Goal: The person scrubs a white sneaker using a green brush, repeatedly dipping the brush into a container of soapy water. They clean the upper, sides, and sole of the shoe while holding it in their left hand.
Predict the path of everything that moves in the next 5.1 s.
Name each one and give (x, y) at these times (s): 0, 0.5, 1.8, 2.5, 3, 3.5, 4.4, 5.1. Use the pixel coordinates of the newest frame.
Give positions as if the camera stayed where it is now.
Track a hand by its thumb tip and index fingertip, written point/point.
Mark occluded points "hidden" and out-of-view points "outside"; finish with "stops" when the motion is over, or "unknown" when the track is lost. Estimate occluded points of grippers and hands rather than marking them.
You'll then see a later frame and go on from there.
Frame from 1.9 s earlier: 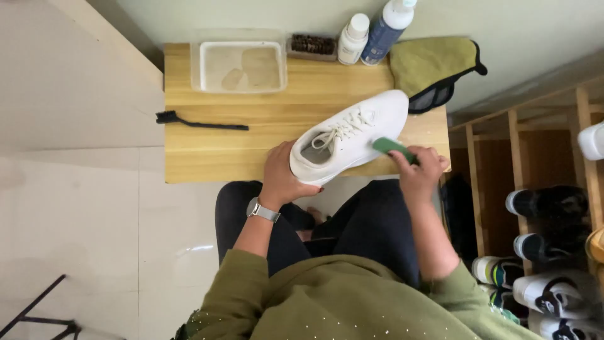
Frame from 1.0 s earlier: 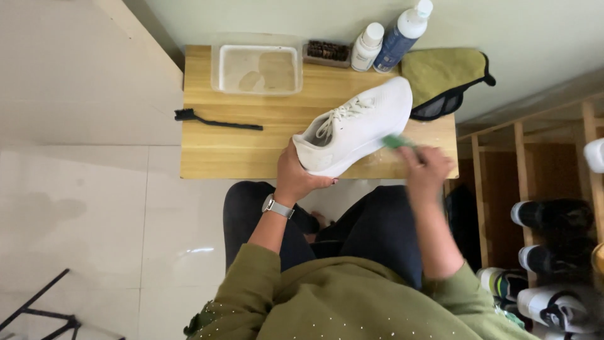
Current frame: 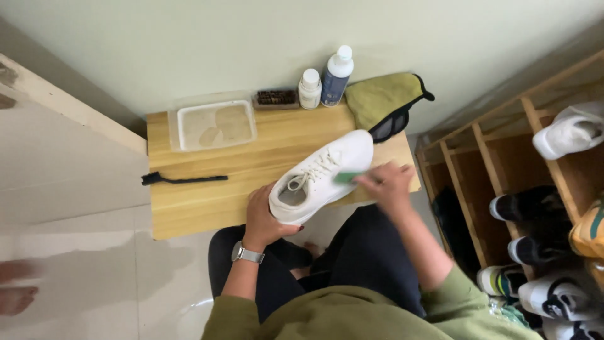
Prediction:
green scrubbing brush: (357, 178) (357, 173) (364, 170) (373, 168) (353, 187) (336, 197) (353, 181) (355, 182)
left hand: (301, 232)/(285, 186) (302, 228)/(286, 189) (302, 230)/(288, 189) (318, 209)/(280, 167) (326, 211)/(284, 173) (335, 211)/(293, 172) (327, 214)/(284, 178) (312, 207)/(271, 177)
right hand: (356, 178)/(366, 176) (349, 172)/(364, 172) (362, 170)/(375, 171) (368, 170)/(378, 172) (346, 189)/(360, 189) (328, 200)/(348, 192) (354, 180)/(367, 180) (350, 181)/(363, 184)

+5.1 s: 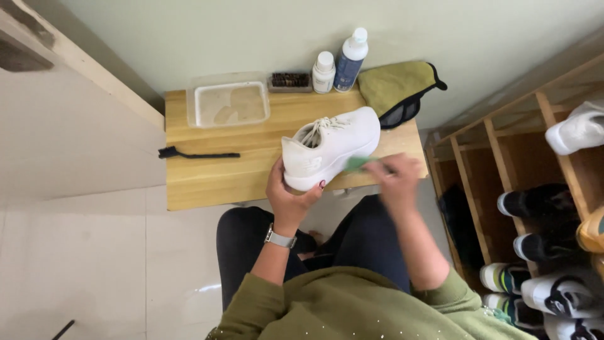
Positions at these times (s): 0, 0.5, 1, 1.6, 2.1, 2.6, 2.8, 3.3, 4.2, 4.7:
white sneaker: (331, 147) (332, 150) (319, 155) (315, 159) (317, 160) (317, 160) (317, 160) (317, 157) (328, 161) (334, 164)
green scrubbing brush: (368, 165) (352, 174) (307, 90) (260, 102) (256, 98) (265, 98) (269, 98) (275, 94) (366, 165) (363, 176)
left hand: (324, 185)/(287, 154) (328, 190)/(293, 157) (301, 191)/(283, 157) (301, 193)/(283, 161) (302, 194)/(281, 157) (301, 197)/(281, 159) (302, 197)/(280, 159) (299, 192)/(280, 161) (341, 189)/(301, 152) (351, 194)/(309, 158)
right hand: (362, 164)/(375, 168) (346, 174)/(359, 172) (310, 94)/(326, 81) (260, 100)/(269, 86) (259, 94)/(270, 86) (272, 95)/(286, 90) (273, 98)/(289, 91) (283, 95)/(293, 94) (367, 162)/(365, 168) (364, 170)/(368, 176)

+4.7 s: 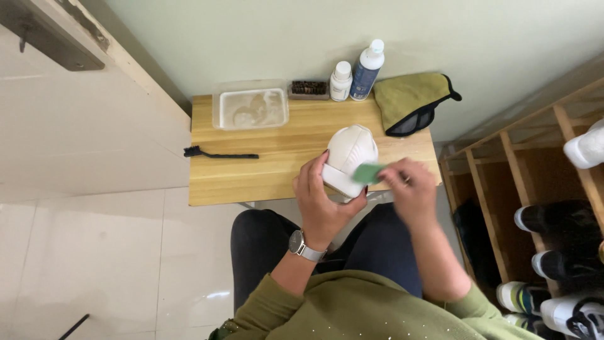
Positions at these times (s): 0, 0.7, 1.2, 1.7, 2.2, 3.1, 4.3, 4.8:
white sneaker: (350, 160) (346, 156) (341, 156) (356, 163) (361, 169) (366, 170) (346, 165) (360, 172)
green scrubbing brush: (377, 175) (382, 173) (376, 176) (372, 186) (382, 188) (418, 160) (392, 179) (399, 189)
left hand: (365, 189)/(326, 153) (363, 187)/(319, 150) (354, 186)/(309, 151) (370, 191)/(334, 155) (374, 200)/(343, 165) (364, 198)/(351, 159) (348, 194)/(327, 153) (348, 205)/(350, 158)
right hand: (378, 169)/(382, 175) (382, 171)/(384, 172) (374, 177)/(382, 176) (366, 189)/(376, 185) (379, 186)/(390, 184) (411, 155)/(420, 159) (388, 178)/(400, 174) (394, 197)/(412, 183)

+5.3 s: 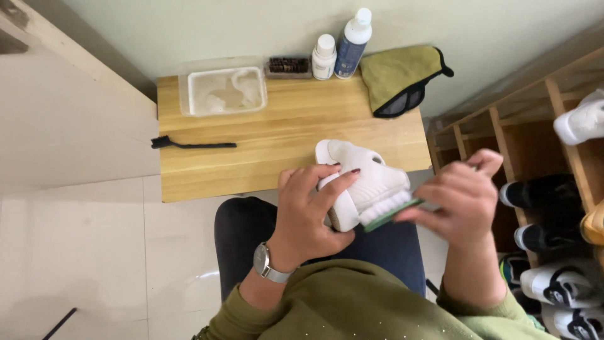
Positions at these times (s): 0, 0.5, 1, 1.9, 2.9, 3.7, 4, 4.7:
white sneaker: (360, 181) (363, 185) (360, 183) (361, 181) (359, 178) (352, 177) (351, 172) (339, 171)
green scrubbing brush: (396, 208) (417, 194) (464, 151) (406, 200) (400, 196) (401, 168) (402, 165) (379, 171)
left hand: (349, 220)/(355, 176) (361, 225)/(357, 181) (357, 222)/(351, 177) (362, 222)/(352, 178) (371, 208)/(347, 169) (354, 204)/(334, 165) (354, 200)/(331, 162) (347, 199)/(316, 164)
right hand: (398, 220)/(412, 199) (418, 202)/(434, 183) (460, 161)/(477, 148) (403, 212)/(419, 193) (397, 205)/(412, 188) (398, 167)/(420, 160) (399, 169)/(411, 162) (378, 169)/(389, 166)

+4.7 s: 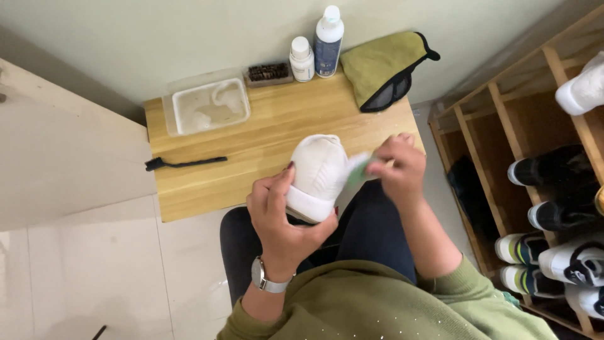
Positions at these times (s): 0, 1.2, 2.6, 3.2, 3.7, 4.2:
white sneaker: (316, 177) (318, 179) (320, 162) (320, 135) (318, 134) (315, 132)
green scrubbing brush: (364, 169) (359, 181) (357, 180) (329, 196) (327, 196) (323, 194)
left hand: (329, 203)/(291, 172) (330, 207)/(293, 177) (297, 211)/(290, 179) (309, 181)/(295, 170) (309, 179)/(294, 168) (307, 175)/(288, 164)
right hand: (362, 168)/(375, 163) (353, 178)/(362, 177) (356, 178)/(365, 180) (331, 191)/(337, 199) (333, 196)/(334, 204) (325, 194)/(327, 202)

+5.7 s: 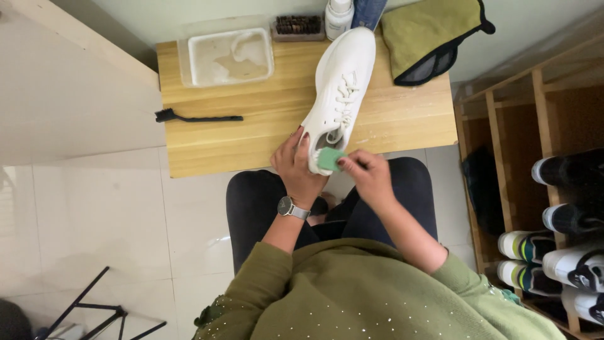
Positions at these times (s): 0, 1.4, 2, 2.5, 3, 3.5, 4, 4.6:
white sneaker: (339, 97) (344, 127) (346, 126) (346, 126) (353, 130) stops
green scrubbing brush: (337, 161) (370, 148) (371, 151) (365, 160) (364, 165) (362, 161) (368, 156) (390, 127)
left hand: (329, 150)/(308, 134) (343, 168)/(299, 132) (345, 169)/(306, 133) (346, 169)/(306, 131) (350, 175)/(311, 130) (352, 180)/(314, 134) (350, 177)/(312, 133) (347, 182)/(315, 132)
right hand: (336, 158)/(342, 165) (370, 146)/(376, 151) (371, 152)/(383, 152) (361, 161)/(375, 159) (356, 164)/(370, 161) (355, 165)/(369, 161) (359, 160)/(373, 158) (385, 130)/(396, 135)

